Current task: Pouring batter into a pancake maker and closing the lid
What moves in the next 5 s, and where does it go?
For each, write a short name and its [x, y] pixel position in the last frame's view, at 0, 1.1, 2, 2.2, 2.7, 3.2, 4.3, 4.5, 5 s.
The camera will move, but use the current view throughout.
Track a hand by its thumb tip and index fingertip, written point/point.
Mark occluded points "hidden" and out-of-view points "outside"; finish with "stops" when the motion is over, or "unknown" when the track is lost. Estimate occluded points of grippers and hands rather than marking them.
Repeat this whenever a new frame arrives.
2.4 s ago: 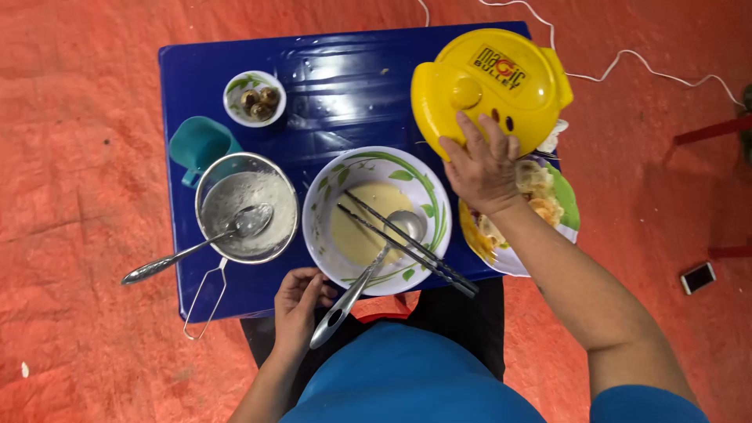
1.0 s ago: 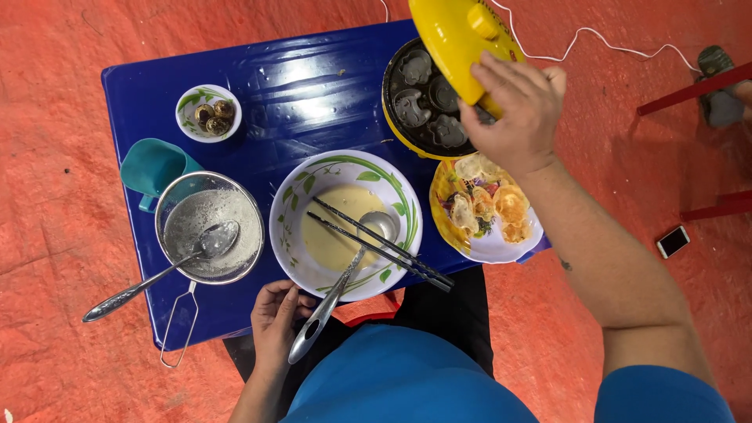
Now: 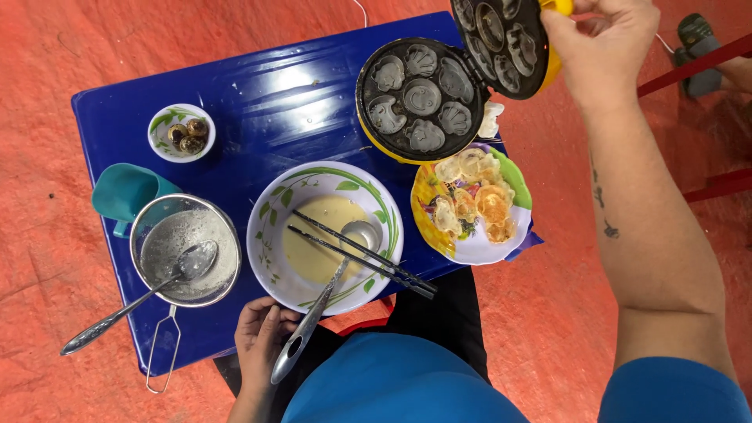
yellow pancake maker lid: [508, 38] hidden [534, 42] stops
pair of black chopsticks: [363, 255] [363, 255] [363, 255] [363, 255] [354, 263] [412, 264] [416, 228] [417, 227] [411, 237]
metal ladle: [328, 294] [328, 294] [328, 294] [328, 294] [328, 294] [328, 294] [328, 294] [319, 285] [309, 286]
left hand: [275, 310]/[276, 301] [272, 312]/[276, 308] [263, 303]/[271, 292] [280, 299]/[279, 280] [299, 273]/[281, 263] [301, 289]/[291, 272] [269, 278]/[273, 259] [305, 330]/[284, 303] [287, 309]/[300, 297]

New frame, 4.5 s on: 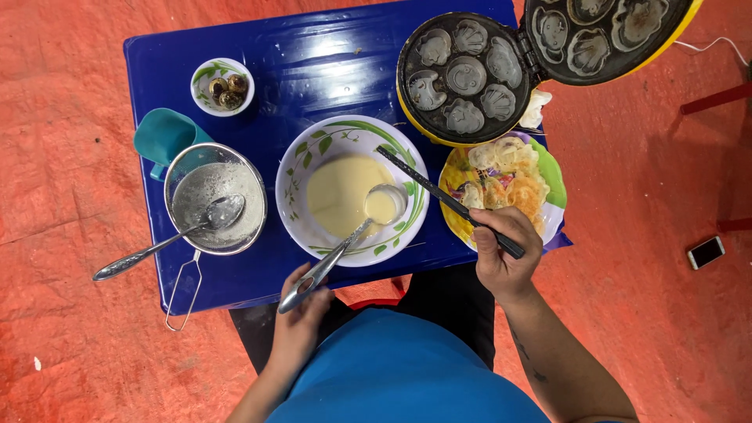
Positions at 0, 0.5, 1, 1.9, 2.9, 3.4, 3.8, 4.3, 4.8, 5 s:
pair of black chopsticks: [450, 201] [442, 211] [449, 215] [451, 211] [458, 210] [453, 222] [466, 194] [436, 214] stops
metal ladle: [342, 248] [335, 244] [318, 242] [315, 245] [298, 197] [303, 182] [302, 185] [312, 144] [377, 65] [391, 67]
left hand: [323, 290]/[306, 261] [310, 264]/[323, 255] [323, 261]/[323, 264] [319, 265]/[316, 274] [276, 187]/[290, 213] [277, 168]/[293, 197] [272, 168]/[290, 195] [288, 118]/[302, 157] [362, 42]/[357, 80] [382, 48]/[370, 87]
right hand: [476, 226]/[473, 213] [461, 233]/[459, 224] [469, 239]/[466, 230] [476, 238]/[471, 229] [486, 232]/[480, 226] [479, 236]/[471, 230] [506, 200]/[489, 196] [491, 222]/[474, 219] [490, 231]/[475, 225] [491, 231]/[475, 225]

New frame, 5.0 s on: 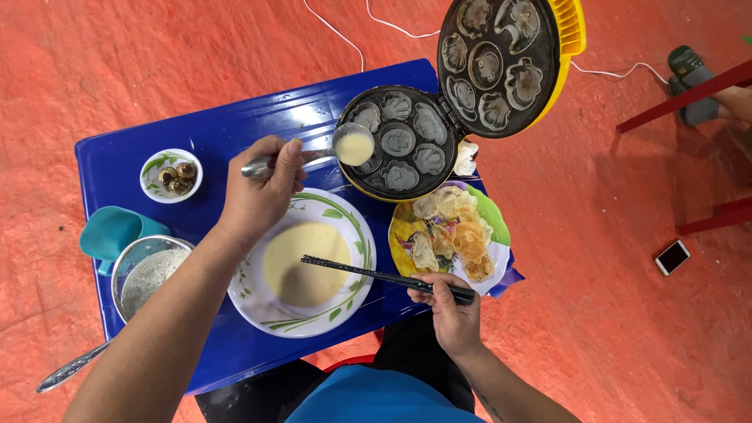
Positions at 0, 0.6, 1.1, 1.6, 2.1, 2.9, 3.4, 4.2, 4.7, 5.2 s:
metal ladle: [309, 156] [319, 153] [313, 134] [321, 145] [323, 155] [347, 159] [374, 182] [375, 174] [385, 190] [383, 185]
left hand: [299, 142]/[296, 173] [313, 142]/[307, 169] [306, 118]/[304, 144] [313, 133]/[309, 159] [321, 149]/[309, 173] [336, 138]/[334, 166] [381, 187]/[368, 196] [383, 192]/[366, 200] [394, 209]/[377, 213] [390, 215]/[375, 217]

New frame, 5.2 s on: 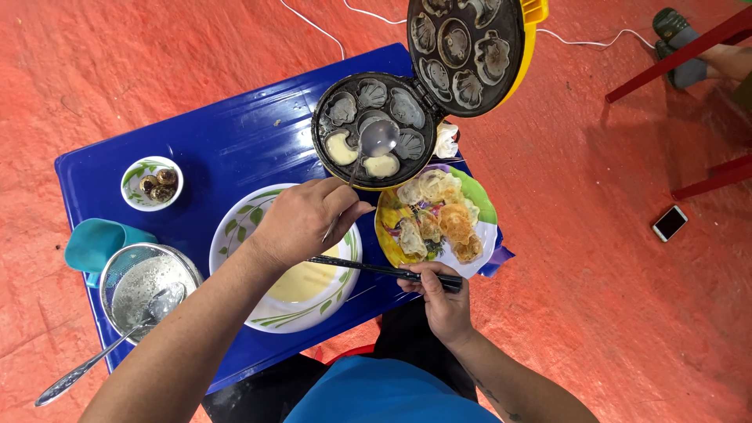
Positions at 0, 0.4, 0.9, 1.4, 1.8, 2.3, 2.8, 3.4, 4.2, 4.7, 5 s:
pair of black chopsticks: [375, 268] [375, 269] [383, 267] [386, 264] [389, 264] [400, 258] [404, 249] [395, 256] [387, 262] stops
metal ladle: [354, 175] [357, 181] [237, 207] [237, 288] [251, 291] [281, 292] [227, 291] [206, 200] [369, 135] [387, 135] [387, 132]
left hand: [363, 204]/[348, 208] [367, 213]/[352, 215] [192, 211]/[217, 230] [258, 315]/[252, 319] [273, 311]/[258, 322] [282, 307]/[276, 321] [201, 282]/[218, 303] [174, 181]/[188, 215] [366, 118]/[357, 143] [389, 131]/[368, 153] [392, 132]/[372, 151]
right hand: [425, 270]/[411, 269] [423, 270]/[409, 269] [432, 270]/[419, 267] [428, 278]/[419, 274] [433, 279]/[422, 274] [451, 274]/[438, 270] [459, 265]/[445, 261] [442, 269]/[429, 263] [432, 274]/[418, 271] stops

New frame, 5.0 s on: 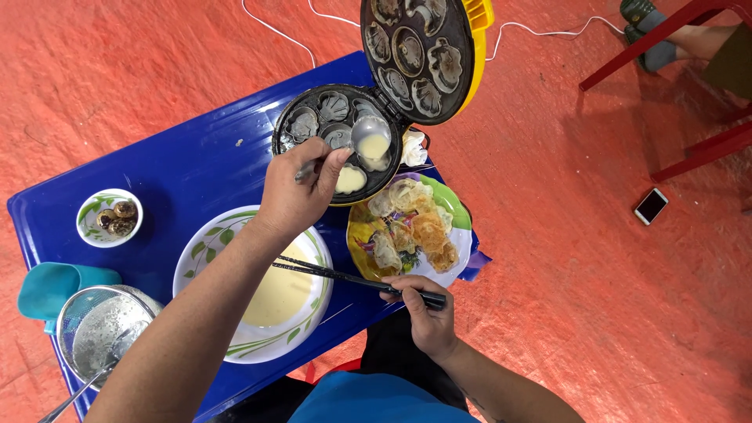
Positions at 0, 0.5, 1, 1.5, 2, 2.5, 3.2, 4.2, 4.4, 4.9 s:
pair of black chopsticks: [360, 280] [363, 281] [361, 282] [361, 281] [367, 279] [365, 279] [352, 295] [238, 309] [244, 318] [244, 318]
metal ladle: [342, 153] [345, 137] [324, 130] [328, 122] [348, 120] [351, 126] [284, 138] [189, 342] [192, 337] [191, 348]
left hand: [346, 153]/[329, 173] [348, 137]/[328, 161] [312, 107]/[308, 138] [318, 99]/[313, 130] [354, 119]/[333, 142] [370, 138]/[347, 143] [266, 135]/[262, 162] [190, 357]/[194, 369] [191, 355]/[193, 371] [192, 375]/[197, 385]
right hand: [406, 290]/[392, 287] [407, 291]/[393, 288] [407, 292]/[392, 288] [407, 291]/[392, 288] [407, 290]/[393, 287] [405, 290]/[391, 287] [396, 301]/[387, 296] [334, 249]/[353, 228] [315, 245]/[319, 232] [314, 240]/[317, 229]

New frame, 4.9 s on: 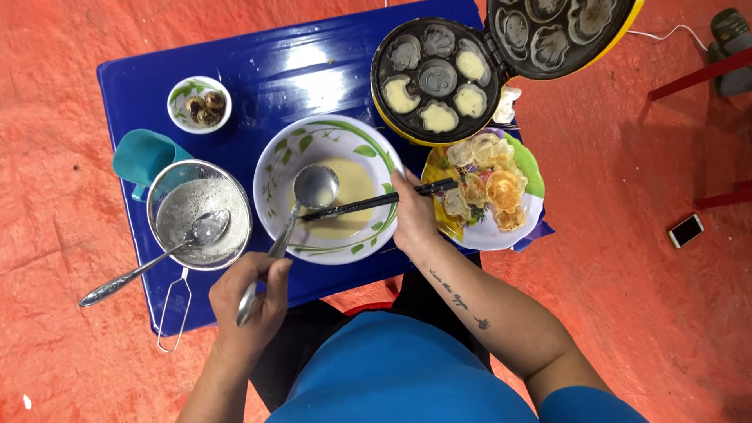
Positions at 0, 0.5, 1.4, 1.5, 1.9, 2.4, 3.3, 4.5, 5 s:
pair of black chopsticks: [380, 201] [380, 201] [380, 201] [380, 201] [380, 201] [396, 207] [414, 232] [493, 205] [528, 194]
metal ladle: [284, 237] [292, 256] [323, 256] [320, 253] [303, 248] [281, 240] [265, 225] [362, 51] [452, 31]
large white leaf-patterned batter bowl: [329, 190] [341, 186] [334, 185] [335, 183] [339, 178] [333, 183] stops
left hand: [285, 260]/[283, 273] [316, 272]/[303, 286] [360, 274]/[330, 284] [347, 267]/[325, 273] [308, 248]/[300, 265] [280, 239]/[276, 257] [239, 219]/[247, 240] [356, 7]/[345, 51] outside/[434, 29]
right hand: [394, 172]/[394, 164] [412, 183]/[411, 173] [402, 192]/[407, 170] [402, 191]/[409, 170] [403, 187]/[414, 168] [405, 196]/[402, 181] [447, 228]/[428, 230] [481, 232]/[458, 236] [487, 236]/[460, 240]

